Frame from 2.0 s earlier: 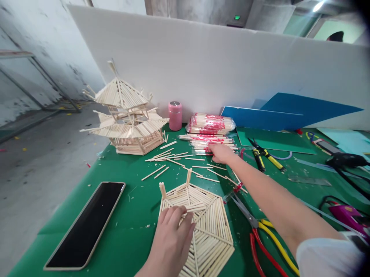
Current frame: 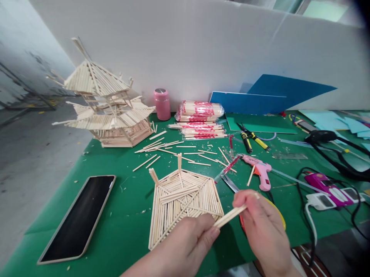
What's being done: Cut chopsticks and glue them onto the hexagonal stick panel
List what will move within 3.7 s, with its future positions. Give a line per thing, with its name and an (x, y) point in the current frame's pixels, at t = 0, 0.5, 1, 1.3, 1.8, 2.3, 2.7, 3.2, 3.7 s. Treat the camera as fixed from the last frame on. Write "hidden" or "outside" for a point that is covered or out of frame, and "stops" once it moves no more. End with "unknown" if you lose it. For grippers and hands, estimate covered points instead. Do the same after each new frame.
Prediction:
wooden chopstick: (223, 220) (220, 218) (218, 216) (205, 223) (181, 199) (170, 208) (164, 209) (150, 207) (192, 199)
wooden chopstick: (224, 222) (222, 221) (221, 220) (207, 225) (225, 200) (205, 170) stops
short cut wooden stick: (178, 195) (178, 195) (178, 195) (178, 195) (178, 195) (178, 195) (178, 195) (176, 197) (205, 193)

